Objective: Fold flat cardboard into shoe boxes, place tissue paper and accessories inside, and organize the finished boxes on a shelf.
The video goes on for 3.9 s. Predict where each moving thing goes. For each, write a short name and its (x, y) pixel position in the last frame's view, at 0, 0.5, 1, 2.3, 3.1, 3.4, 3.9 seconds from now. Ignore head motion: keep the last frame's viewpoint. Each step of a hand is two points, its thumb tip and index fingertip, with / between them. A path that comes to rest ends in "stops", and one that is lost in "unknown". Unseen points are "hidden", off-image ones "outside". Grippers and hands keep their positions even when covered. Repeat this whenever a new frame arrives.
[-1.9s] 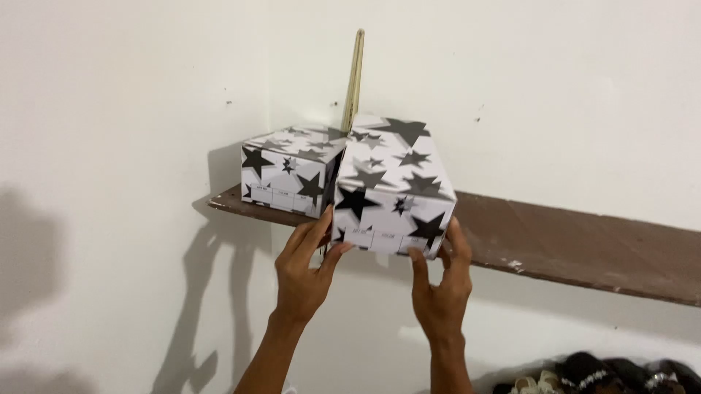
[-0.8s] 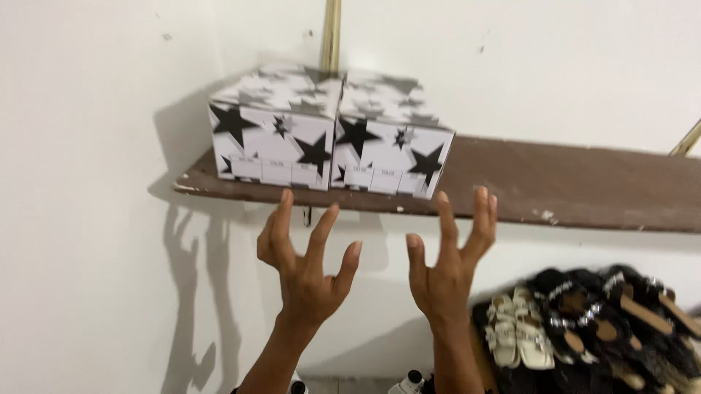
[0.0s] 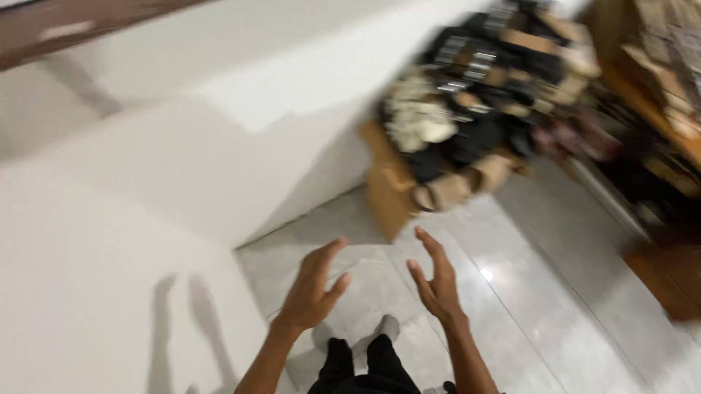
left hand: (346, 276)/(340, 242) (579, 277)/(576, 242) outside outside outside outside outside
right hand: (410, 260)/(419, 232) (678, 343)/outside outside outside outside outside outside

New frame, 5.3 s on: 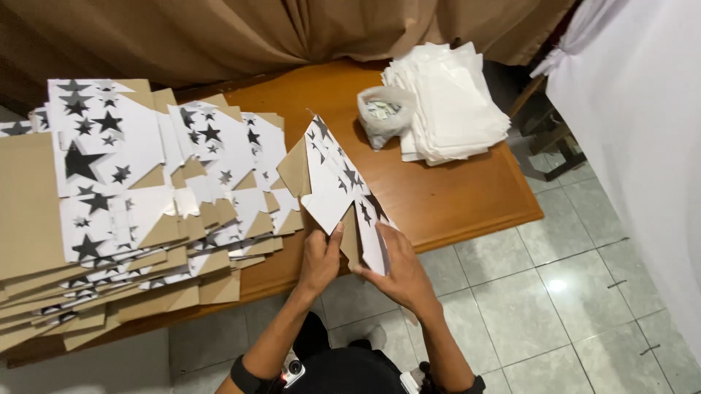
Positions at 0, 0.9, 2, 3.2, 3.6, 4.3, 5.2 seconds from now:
star-patterned cardboard shoe box: (342, 195) (408, 237) (399, 227) (411, 227) (410, 227) (402, 220) (399, 225)
left hand: (340, 226)/(339, 243) (368, 217)/(360, 202) (387, 221)/(372, 201) (421, 232)/(401, 206) (422, 237)/(401, 207) (415, 229)/(397, 199) (413, 219)/(383, 198)
right hand: (357, 269)/(379, 224) (483, 218)/(471, 225) (418, 193)/(419, 157) (408, 196)/(415, 173) (410, 200)/(416, 162) (425, 228)/(421, 201) (427, 234)/(422, 202)

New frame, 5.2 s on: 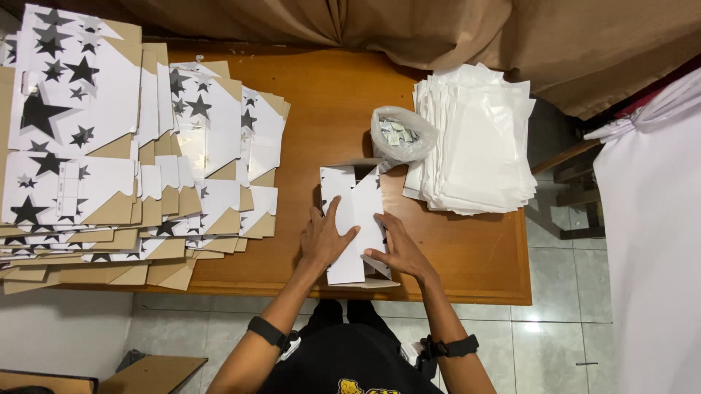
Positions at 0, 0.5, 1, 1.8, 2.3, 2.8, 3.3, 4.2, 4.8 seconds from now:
left hand: (359, 231)/(337, 198) (357, 233)/(337, 198) (356, 235)/(336, 198) (352, 236)/(332, 201) (353, 242)/(339, 203) stops
right hand: (366, 253)/(377, 216) (364, 299)/(369, 274) (366, 256)/(375, 244) (357, 258)/(362, 242) (374, 207)/(381, 188) (371, 206)/(361, 198) (373, 219)/(360, 208) (371, 212)/(393, 196) (357, 267)/(362, 259)

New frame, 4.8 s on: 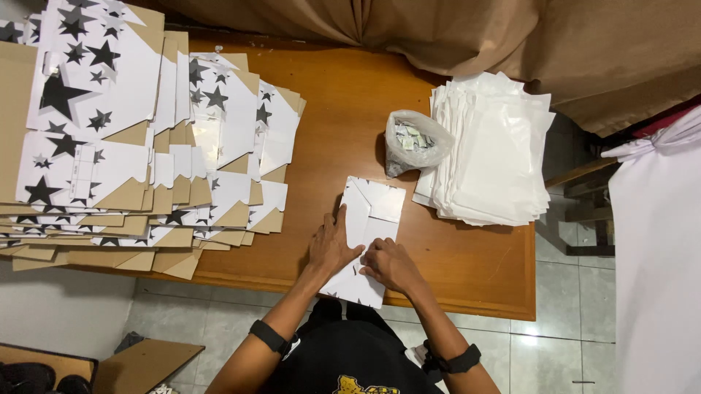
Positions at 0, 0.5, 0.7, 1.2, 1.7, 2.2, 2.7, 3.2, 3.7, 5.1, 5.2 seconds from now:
star-patterned cardboard shoe box: (365, 240) (366, 238) (367, 237) (362, 237) (361, 237) (365, 237) (364, 208) (353, 199) (353, 202) (360, 215) (359, 215)
left hand: (362, 249)/(341, 206) (364, 249)/(343, 204) (364, 248)/(344, 204) (357, 251)/(334, 210) (359, 256)/(337, 210) (358, 276)/(337, 207) (348, 257)/(339, 202) (338, 245)/(369, 222) (333, 254)/(303, 218) (331, 233)/(290, 202) (330, 236)/(291, 201)
right hand: (362, 273)/(367, 264) (364, 269)/(370, 260) (363, 269)/(372, 255) (357, 268)/(405, 215) (359, 269)/(405, 217) (360, 269)/(383, 212) (366, 238)/(423, 207) (381, 224)/(377, 221) (387, 231)/(422, 195) (387, 224)/(418, 211) (388, 226)/(417, 212)

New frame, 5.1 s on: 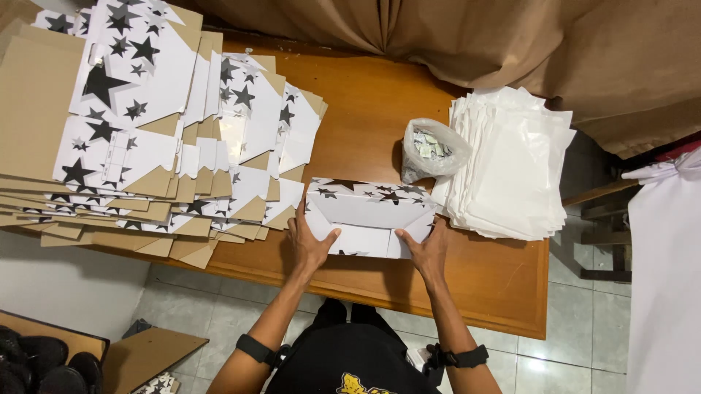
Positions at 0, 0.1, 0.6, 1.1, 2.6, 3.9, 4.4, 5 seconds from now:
star-patterned cardboard shoe box: (368, 219) (368, 220) (367, 216) (370, 217) (371, 192) (368, 227) (367, 215) (376, 209)
left hand: (338, 235)/(300, 201) (336, 237)/(301, 200) (338, 223)/(300, 195) (340, 224)/(304, 199) (335, 227)/(299, 203) (285, 224)/(290, 224) (318, 232)/(321, 224) (333, 200)/(317, 183)
right hand: (395, 231)/(428, 220) (396, 232)/(426, 221) (394, 232)/(424, 222) (397, 232)/(429, 221) (400, 232)/(433, 220) (414, 269)/(423, 268) (398, 260)/(409, 227) (435, 238)/(420, 237)

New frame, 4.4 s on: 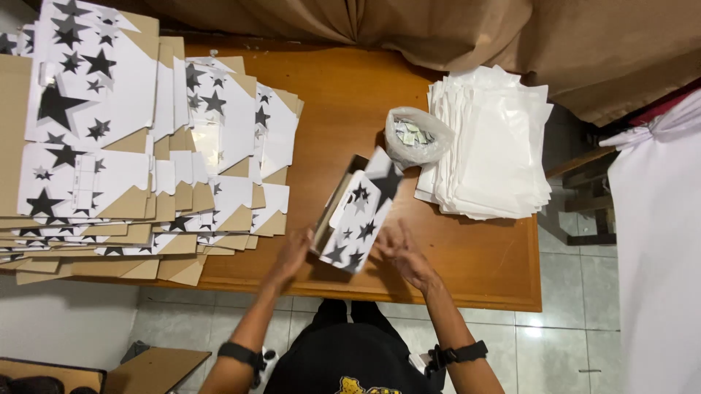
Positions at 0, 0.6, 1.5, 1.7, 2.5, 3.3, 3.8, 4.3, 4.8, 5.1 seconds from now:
star-patterned cardboard shoe box: (357, 212) (365, 206) (358, 238) (359, 234) (358, 221) (347, 195) stops
white tissue paper sheet: (499, 146) (499, 146) (499, 146) (499, 146) (499, 146) (499, 146) (499, 146) (525, 117) (518, 120) (473, 169)
left hand: (310, 236)/(312, 227) (321, 202)/(303, 187) (313, 239)/(302, 209) (309, 232)/(301, 209) (319, 251)/(306, 223) (415, 210)/(410, 191) (504, 179)/(494, 164) (513, 183)/(515, 168) (502, 175)/(508, 171) (456, 187)/(464, 183)
right hand: (393, 254)/(400, 220) (427, 228)/(412, 228) (413, 242)/(414, 214) (409, 249)/(411, 213) (390, 254)/(410, 224) (460, 223)/(490, 204) (507, 193)/(520, 172) (535, 173)/(532, 169) (536, 192)/(540, 161) (520, 205)/(512, 192)

